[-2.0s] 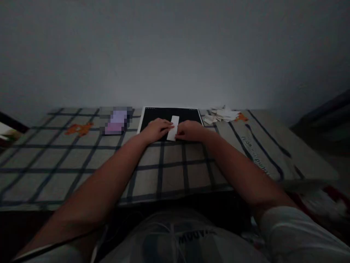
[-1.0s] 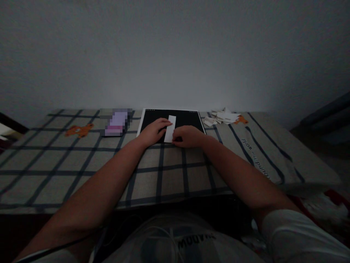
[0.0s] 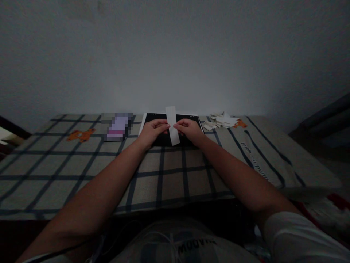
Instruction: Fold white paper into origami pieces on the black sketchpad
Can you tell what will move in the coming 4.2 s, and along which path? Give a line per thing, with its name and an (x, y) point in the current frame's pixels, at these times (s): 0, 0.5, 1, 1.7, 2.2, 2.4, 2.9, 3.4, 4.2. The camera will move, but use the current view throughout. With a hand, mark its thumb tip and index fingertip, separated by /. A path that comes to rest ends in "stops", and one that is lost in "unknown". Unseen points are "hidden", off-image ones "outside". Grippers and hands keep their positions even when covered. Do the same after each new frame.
white folded paper: (172, 126) (170, 129) (171, 129) (171, 125) (172, 125) (172, 127) (174, 133) stops
left hand: (171, 126)/(170, 123) (173, 131)/(173, 126) (174, 132)/(171, 126) (170, 128)/(163, 121) (168, 127)/(163, 114) (170, 128)/(167, 120) (170, 134)/(165, 115) (171, 138)/(173, 132) (174, 142)/(174, 131)
right hand: (173, 126)/(175, 127) (172, 130)/(169, 129) (171, 130)/(173, 129) (174, 126)/(180, 125) (175, 125)/(179, 124) (174, 127)/(176, 129) (176, 131)/(179, 119) (178, 137)/(173, 133) (178, 141)/(172, 134)

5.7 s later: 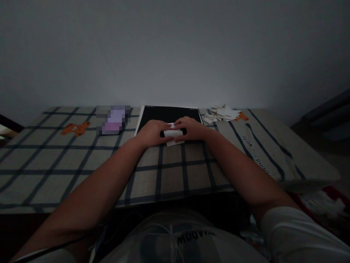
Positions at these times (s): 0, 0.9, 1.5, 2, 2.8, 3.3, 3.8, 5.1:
white folded paper: (174, 134) (170, 125) (170, 129) (170, 120) (168, 134) (174, 125) (174, 128) (164, 125)
left hand: (173, 139)/(176, 130) (168, 118)/(167, 120) (169, 121)/(167, 122) (165, 114)/(162, 113) (169, 131)/(172, 125) (172, 131)/(172, 129) (170, 134)/(173, 126) (157, 112)/(164, 126)
right hand: (176, 142)/(171, 131) (174, 122)/(181, 124) (173, 121)/(179, 125) (174, 118)/(174, 119) (175, 130)/(170, 120) (174, 129)/(177, 119) (177, 132)/(173, 125) (176, 128)/(176, 131)

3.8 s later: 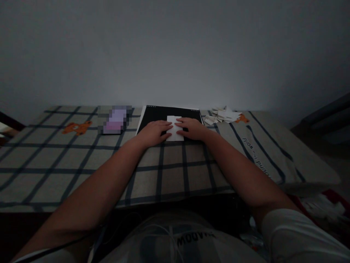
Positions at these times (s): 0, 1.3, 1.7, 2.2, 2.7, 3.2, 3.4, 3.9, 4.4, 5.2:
white folded paper: (174, 129) (165, 126) (172, 117) (171, 120) (169, 124) (169, 127) (170, 131) (171, 135) (169, 134) (168, 137)
left hand: (171, 134)/(174, 127) (159, 112)/(165, 126) (169, 120)/(166, 122) (170, 118)/(169, 118) (168, 119)/(166, 120) (171, 123)/(168, 123) (171, 120)/(168, 122) (172, 121)/(170, 123) (169, 121)/(168, 123) (172, 122)/(169, 125)
right hand: (178, 132)/(173, 126) (177, 129)/(177, 131) (180, 115)/(180, 116) (169, 127)/(171, 126) (172, 122)/(173, 125) (173, 121)/(174, 124) (172, 123)/(174, 126) (173, 121)/(175, 124) (174, 119)/(174, 121) (174, 123)/(175, 124)

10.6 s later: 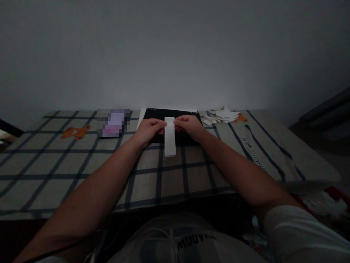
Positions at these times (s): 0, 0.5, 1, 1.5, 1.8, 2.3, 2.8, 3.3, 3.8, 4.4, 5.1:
white folded paper: (170, 137) (169, 135) (169, 132) (170, 130) (171, 129) (172, 128) (170, 127) (167, 123) (167, 123) stops

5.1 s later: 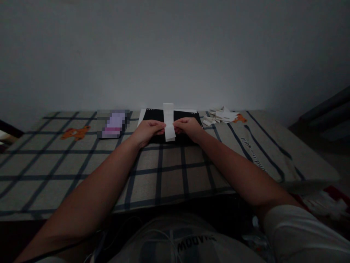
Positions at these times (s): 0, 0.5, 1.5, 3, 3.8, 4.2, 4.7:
white folded paper: (169, 122) (168, 122) (169, 122) (166, 117) (168, 118) (167, 117) (166, 115)

